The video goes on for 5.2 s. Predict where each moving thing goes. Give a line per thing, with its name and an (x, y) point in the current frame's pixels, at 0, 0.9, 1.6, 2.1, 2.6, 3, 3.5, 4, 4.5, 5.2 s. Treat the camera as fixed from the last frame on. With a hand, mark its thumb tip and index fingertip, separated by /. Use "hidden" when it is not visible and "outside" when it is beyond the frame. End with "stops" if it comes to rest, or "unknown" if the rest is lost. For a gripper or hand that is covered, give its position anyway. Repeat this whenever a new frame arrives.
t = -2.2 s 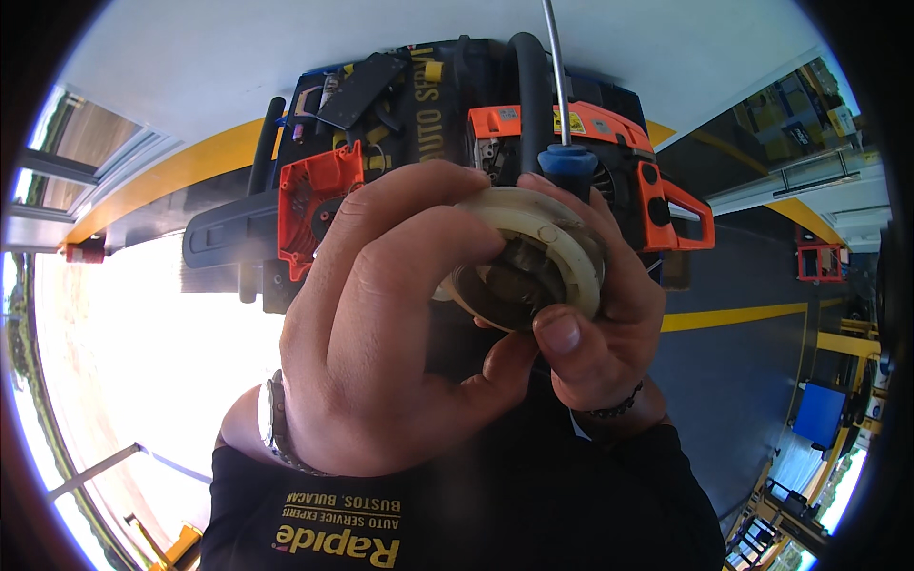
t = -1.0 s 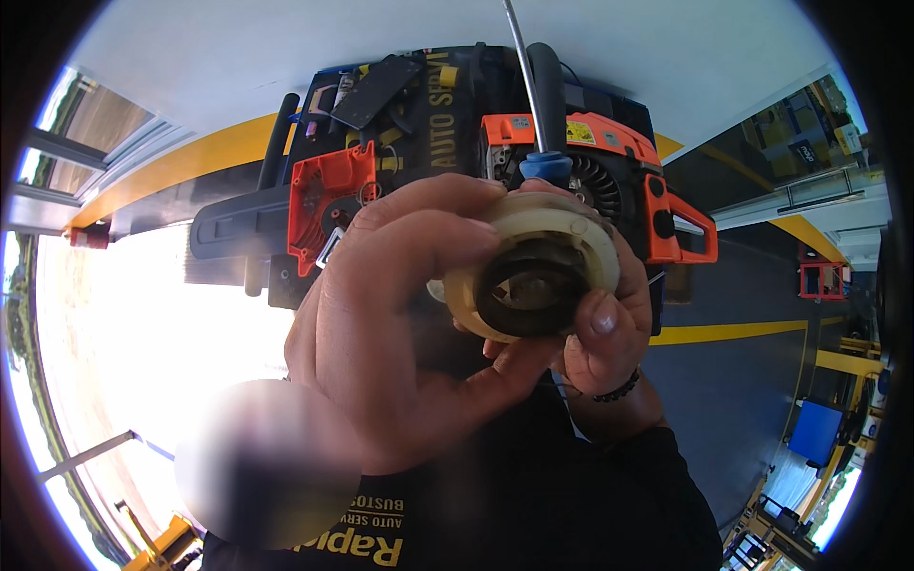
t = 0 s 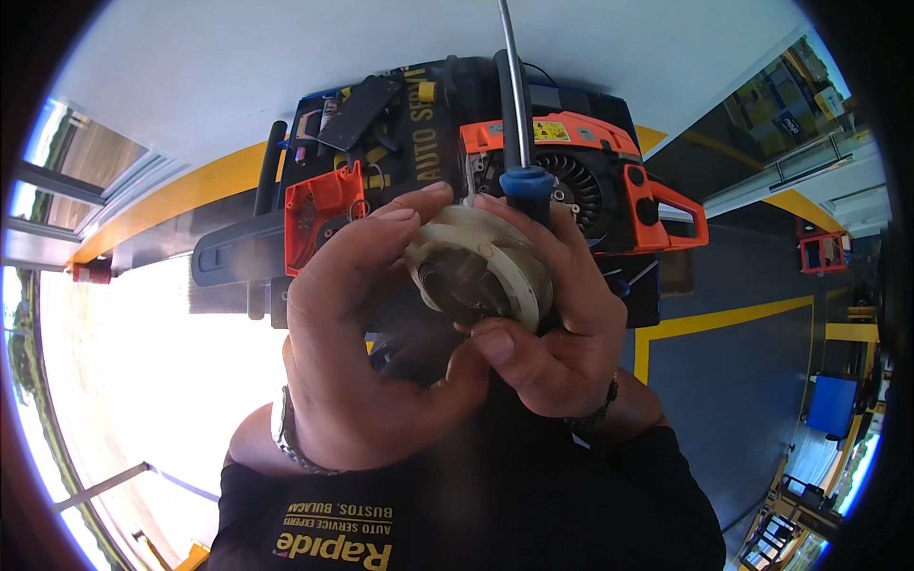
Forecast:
cream plastic starter pulley with coil spring: (478, 270) (464, 249) (445, 253) (437, 224) (450, 215) (460, 213) (471, 236) (467, 243) (473, 253) (490, 271)
screwdriver with blue and black handle: (526, 171) (466, 153) (446, 161) (457, 150) (475, 147) (504, 132) (503, 128) (517, 123) (543, 124) (546, 123)
left hand: (477, 339)/(401, 211) (464, 300)/(378, 203) (443, 312)/(372, 197) (425, 285)/(376, 160) (440, 276)/(392, 144) (450, 276)/(411, 145) (446, 318)/(439, 158) (420, 320)/(440, 157) (449, 319)/(443, 164) (478, 333)/(443, 159)
right hand: (473, 340)/(483, 200) (536, 257)/(458, 181) (530, 244)/(441, 200) (498, 255)/(446, 204) (497, 254)/(462, 192) (540, 203)/(490, 171) (545, 183)/(500, 184) (562, 200)/(502, 198) (560, 229)/(514, 213) (572, 220)/(516, 208)

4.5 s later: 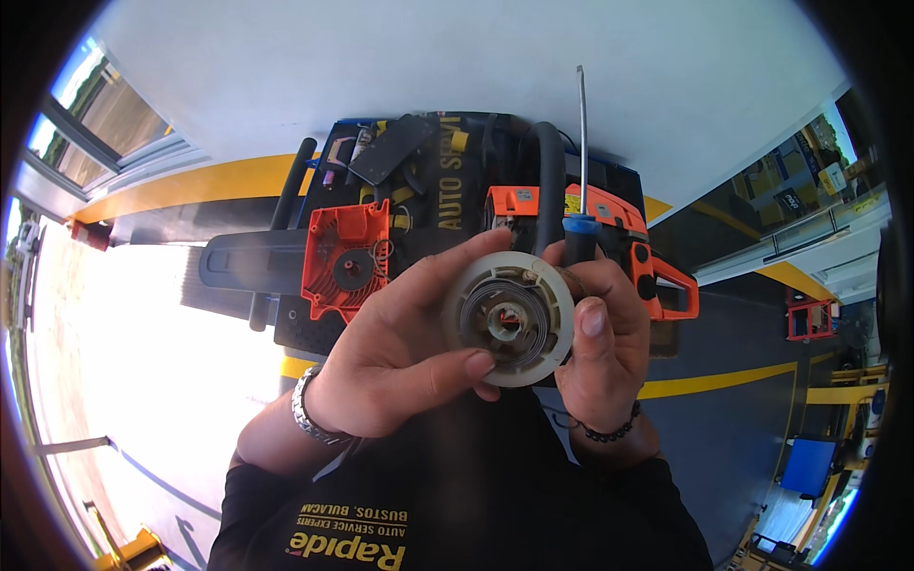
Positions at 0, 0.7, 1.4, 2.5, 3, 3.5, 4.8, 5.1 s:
cream plastic starter pulley with coil spring: (508, 318) (522, 335) (480, 295) (509, 288) (525, 289) (527, 295) (509, 301) (505, 299)
screwdriver with blue and black handle: (583, 218) (585, 217) (556, 221) (578, 220) (592, 219) (553, 217) (532, 210) (551, 218)
left hand: (485, 372)/(490, 234) (499, 383)/(511, 246) (484, 363)/(461, 242) (512, 354)/(493, 240) (510, 350)/(514, 257) (518, 355)/(513, 243) (510, 375)/(494, 252) (496, 364)/(473, 253)
right hand: (584, 309)/(545, 288) (594, 302)/(546, 283) (539, 313)/(528, 286) (552, 324)/(550, 294) (526, 344)/(552, 284) (558, 311)/(544, 248) (567, 307)/(525, 244) (529, 361)/(519, 256)

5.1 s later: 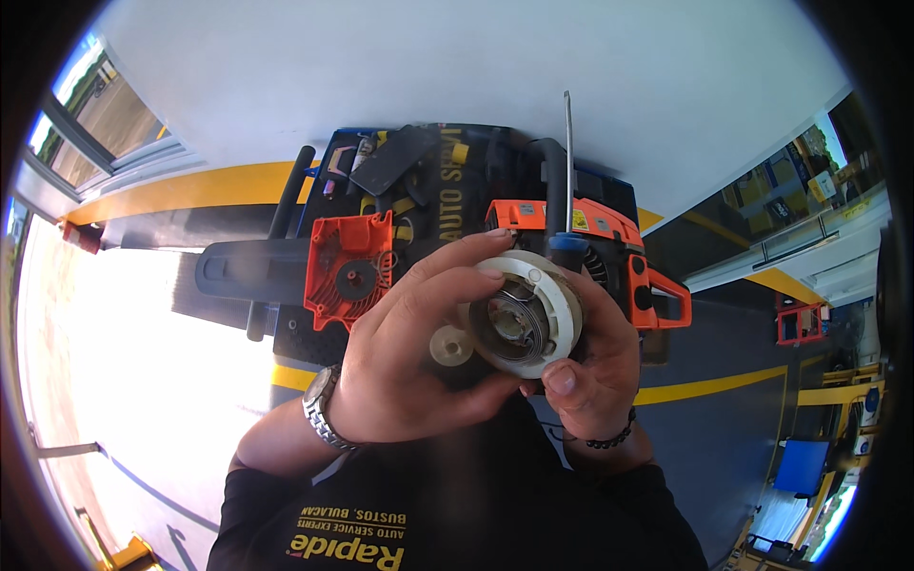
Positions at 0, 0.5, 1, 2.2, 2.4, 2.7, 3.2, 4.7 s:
cream plastic starter pulley with coil spring: (524, 313) (533, 313) (532, 302) (403, 265) (390, 269) (412, 268) (475, 289) (499, 300)
screwdriver with blue and black handle: (568, 236) (577, 236) (551, 234) (525, 350) (532, 347) (538, 346) (577, 347) (531, 383)
left hand: (511, 374)/(500, 269) (519, 368)/(511, 279) (526, 371)/(510, 265) (298, 242)/(374, 197) (299, 233)/(374, 207) (353, 219)/(409, 200) (438, 267)/(483, 229) (485, 293)/(524, 268)
right hand: (549, 371)/(535, 271) (543, 369)/(540, 269) (579, 326)/(536, 252) (558, 396)/(542, 347) (573, 410)/(569, 370) (571, 465)/(604, 404) (674, 515)/(656, 446) (515, 559)/(531, 510)

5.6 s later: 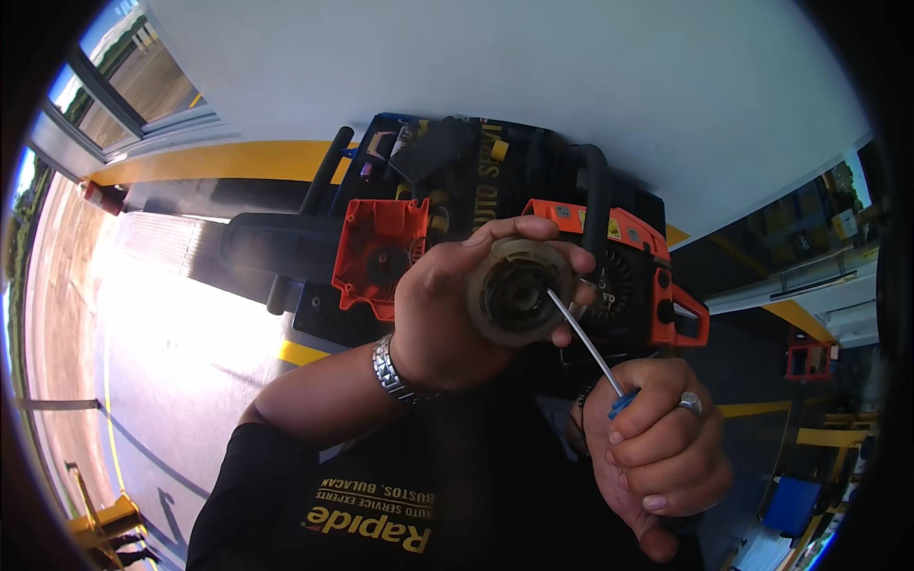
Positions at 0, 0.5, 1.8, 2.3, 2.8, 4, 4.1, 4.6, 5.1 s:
cream plastic starter pulley with coil spring: (520, 291) (482, 284) (414, 211) (456, 263) (446, 280) (442, 284) (443, 283) (410, 197) (429, 198)
screwdriver with blue and black handle: (623, 400) (673, 423) (512, 403) (545, 325) (567, 245) (517, 230) (522, 232) (470, 326) (426, 368)
left hand: (464, 227)/(552, 216) (423, 221)/(499, 207) (385, 171)/(473, 146) (446, 193)/(521, 205) (446, 197)/(515, 237) (439, 235)/(504, 267) (439, 233)/(506, 265) (377, 156)/(461, 145) (386, 155)/(484, 135)
right hand: (661, 543)/(649, 498) (719, 560)/(737, 516) (458, 426)/(491, 369) (454, 336)/(547, 284) (421, 339)/(496, 252) (470, 334)/(482, 274) (472, 333)/(487, 274) (442, 373)/(485, 297) (421, 373)/(428, 324)

